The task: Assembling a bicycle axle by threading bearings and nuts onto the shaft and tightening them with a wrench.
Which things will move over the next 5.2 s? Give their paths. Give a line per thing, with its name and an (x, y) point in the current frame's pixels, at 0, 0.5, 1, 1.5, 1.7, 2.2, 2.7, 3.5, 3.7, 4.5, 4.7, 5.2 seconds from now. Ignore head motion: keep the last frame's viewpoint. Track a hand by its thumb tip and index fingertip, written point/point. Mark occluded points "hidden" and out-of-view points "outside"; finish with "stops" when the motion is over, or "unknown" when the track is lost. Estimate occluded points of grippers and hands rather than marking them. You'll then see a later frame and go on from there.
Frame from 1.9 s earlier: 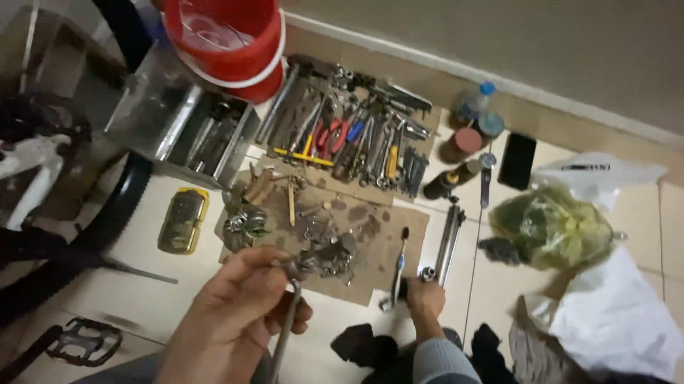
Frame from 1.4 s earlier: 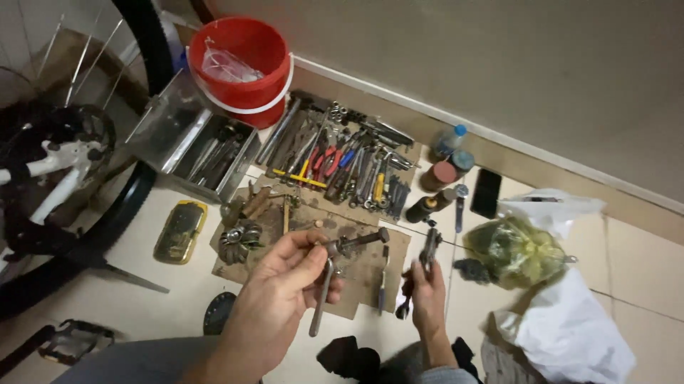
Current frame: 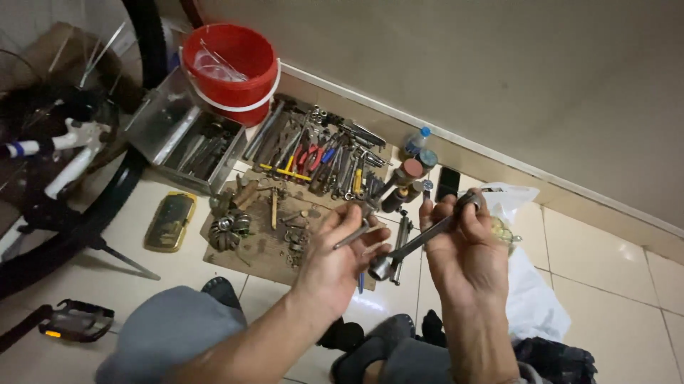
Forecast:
dark steel axle shaft: (385, 192) (381, 184) (397, 204) (409, 207) (417, 216) (416, 218) (420, 227) (416, 223) (417, 222) (421, 236) (420, 237) (415, 238)
silver L-handle socket wrench: (353, 235) (353, 227) (374, 242) (367, 246) (374, 252) (368, 253) (375, 226) (366, 255) (367, 255) (382, 230) (382, 232) (374, 272)
black double-ended socket wrench: (425, 235) (408, 259) (396, 290) (445, 284) (460, 278) (452, 293) (464, 304) (460, 269) (460, 264) (460, 288) (458, 290) (437, 291)
left hand: (359, 212)/(365, 210) (356, 201)/(361, 210) (381, 215)/(385, 217) (372, 221)/(381, 213) (378, 222)/(383, 215) (374, 218)/(379, 209) (379, 223)/(384, 212) (376, 223)/(379, 213) (373, 223)/(377, 212) (379, 234)/(384, 224) (378, 234)/(383, 225) (377, 238)/(380, 237)
right hand: (461, 208)/(475, 194) (457, 256)/(467, 245) (377, 301)/(378, 296) (457, 255)/(431, 259) (474, 232)/(439, 210) (460, 231)/(427, 216) (469, 241)/(436, 236) (445, 251)/(467, 223) (441, 250)/(459, 236) (459, 246)/(442, 220) (457, 244)/(441, 222) (449, 229)/(433, 220)

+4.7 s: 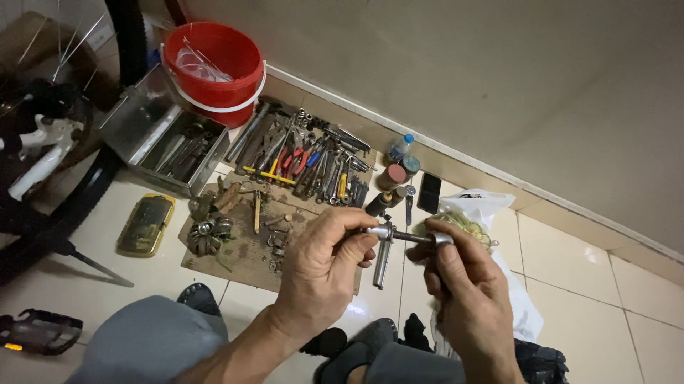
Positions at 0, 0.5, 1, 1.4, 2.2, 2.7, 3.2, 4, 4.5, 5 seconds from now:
dark steel axle shaft: (410, 238) (404, 239) (389, 246) (383, 242) (377, 256) (391, 269) (394, 275) (386, 257) (384, 248) (395, 248)
silver L-handle socket wrench: (373, 233) (364, 272) (364, 247) hidden hidden hidden hidden hidden (351, 244) (363, 248)
black double-ended socket wrench: (445, 290) (425, 291) (426, 290) (427, 300) (445, 279) (438, 221) (436, 233) (414, 270) (406, 296) (402, 296)
left hand: (369, 235)/(374, 226) (367, 239)/(370, 238) (355, 225)/(366, 248) (373, 233)/(362, 232) (358, 229)/(359, 251) (368, 241)/(365, 264) (367, 243)/(367, 267) (359, 230)/(353, 258) (364, 236)/(366, 236) (382, 242)/(376, 238)
right hand: (443, 245)/(428, 224) (436, 231)/(421, 222) (419, 249)/(410, 221) (404, 250)/(406, 222) (428, 288)/(422, 238) (434, 199)/(497, 142) (442, 287)/(427, 218) (409, 263)/(407, 252) (405, 234)/(402, 261) (423, 240)/(401, 245)

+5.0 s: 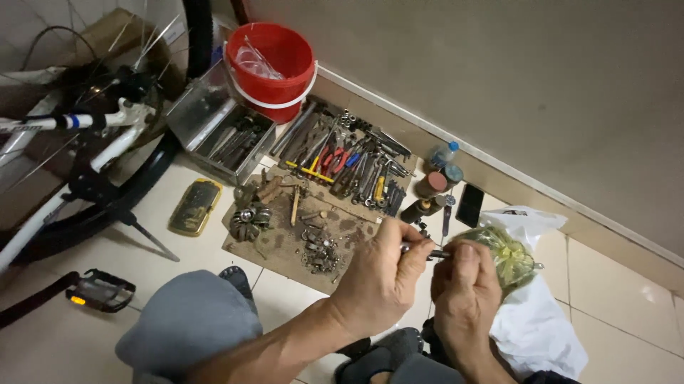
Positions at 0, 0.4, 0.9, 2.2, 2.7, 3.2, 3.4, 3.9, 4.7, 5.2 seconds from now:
dark steel axle shaft: (438, 254) (425, 232) (422, 240) (426, 290) (419, 271) (416, 247) (415, 241) (428, 233) (438, 247) (437, 256)
silver L-handle socket wrench: (405, 250) (380, 231) (397, 241) (372, 309) (397, 279) (399, 260) (400, 252) (403, 232) (423, 253) (412, 252)
black double-ended socket wrench: (440, 304) (447, 290) (449, 296) (456, 295) (448, 276) (444, 288) (428, 289) (459, 292) (455, 313) (462, 317)
left hand: (426, 245)/(418, 241) (396, 229)/(396, 226) (394, 218)/(401, 240) (413, 263)/(404, 294) (400, 245)/(400, 293) (403, 228)/(395, 241) (406, 223)/(396, 236) (397, 220)/(400, 227) (431, 259)/(427, 240) (436, 260)/(412, 240)
right hand: (468, 250)/(443, 252) (479, 224)/(449, 237) (463, 231)/(428, 247) (454, 295)/(443, 279) (443, 264)/(442, 254) (441, 235)/(431, 247) (438, 226)/(424, 240) (473, 235)/(453, 235) (450, 232)/(445, 259) (447, 242)/(445, 267)

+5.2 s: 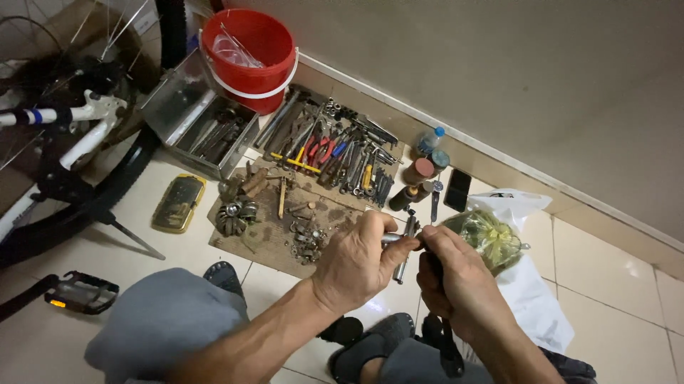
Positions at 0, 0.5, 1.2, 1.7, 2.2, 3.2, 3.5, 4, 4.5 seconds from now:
dark steel axle shaft: (415, 241) (411, 233) (395, 231) (406, 245) (399, 226) (404, 266) (398, 249) (398, 239) (394, 234)
silver L-handle socket wrench: (390, 239) (381, 237) (364, 266) (362, 281) (371, 229) hidden hidden (355, 226) (351, 223)
black double-ended socket wrench: (441, 301) (424, 296) (426, 252) (436, 264) (433, 284) (420, 290) (416, 292) (417, 290) (417, 285)
left hand: (413, 245)/(390, 226) (405, 221)/(392, 227) (382, 204)/(372, 239) (392, 211)/(404, 234) (367, 187)/(370, 235) (393, 225)/(392, 267) (389, 213)/(376, 246) (376, 200)/(373, 237) (369, 196)/(367, 238)
right hand: (425, 227)/(424, 252) (425, 225)/(415, 235) (416, 230)/(419, 228) (420, 256)/(429, 235) (439, 230)/(417, 230) (426, 266)/(418, 259) (432, 231)/(405, 238) (456, 233)/(421, 213) (437, 247)/(423, 238)

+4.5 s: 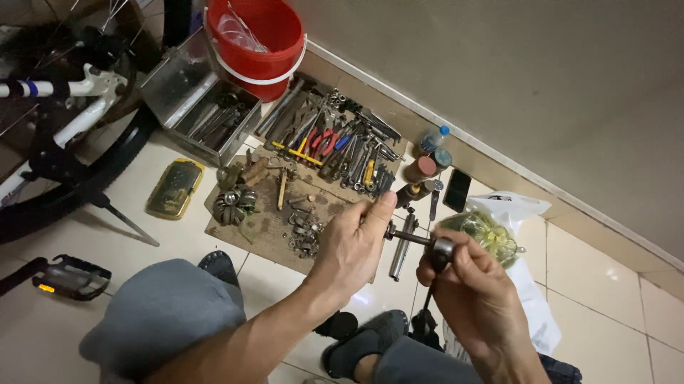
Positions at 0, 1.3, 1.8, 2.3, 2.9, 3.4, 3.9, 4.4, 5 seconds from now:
dark steel axle shaft: (410, 237) (424, 260) (407, 253) (410, 271) (407, 232) (410, 241) (412, 248) (401, 255) (394, 242)
silver L-handle socket wrench: (366, 223) hidden hidden hidden (359, 217) (379, 248) (374, 246) (369, 245) (355, 224)
black double-ended socket wrench: (432, 290) (473, 286) (489, 297) (481, 300) (437, 287) (446, 303) (443, 276) (425, 302) (419, 306)
left hand: (387, 195)/(381, 239) (424, 238)/(393, 245) (395, 210)/(375, 248) (398, 230)/(383, 271) (385, 200)/(378, 231) (415, 242)/(385, 241) (391, 206)/(387, 244) (399, 235)/(382, 241) (383, 206)/(367, 229)
right hand: (455, 253)/(439, 242) (441, 282)/(442, 264) (427, 271)/(441, 262) (438, 297)/(442, 274) (440, 248)/(439, 226) (432, 253)/(417, 239) (455, 248)/(438, 229) (440, 250)/(408, 240) (438, 253)/(413, 247)

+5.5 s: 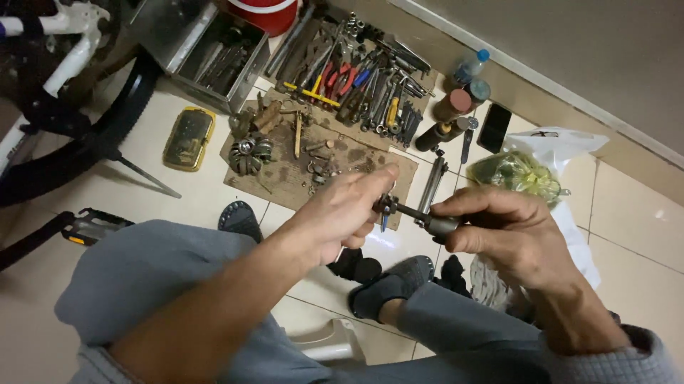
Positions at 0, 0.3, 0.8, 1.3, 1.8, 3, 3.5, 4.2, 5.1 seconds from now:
dark steel axle shaft: (408, 211) (408, 237) (413, 195) (422, 203) (409, 190) (410, 186) (450, 180) (449, 192) (419, 189)
silver L-handle socket wrench: (379, 208) (359, 258) (359, 173) hidden hidden hidden hidden (393, 159) hidden
black double-ended socket wrench: (470, 224) (458, 234) (422, 272) (436, 290) (468, 225) (452, 232) (457, 255) (475, 261) (562, 252)
left hand: (392, 168)/(397, 192) (402, 206)/(403, 214) (384, 151)/(386, 180) (390, 145)/(402, 186) (383, 147)/(392, 174) (382, 137)/(396, 146) (427, 111)/(441, 148) (427, 125)/(412, 180) (405, 131)/(395, 179)
right hand: (456, 245)/(444, 218) (441, 266)/(418, 242) (464, 204)/(432, 219) (485, 219)/(427, 230) (455, 224)/(446, 204) (455, 187)/(435, 191) (521, 192)/(471, 183) (512, 209)/(471, 198) (453, 257)/(457, 249)

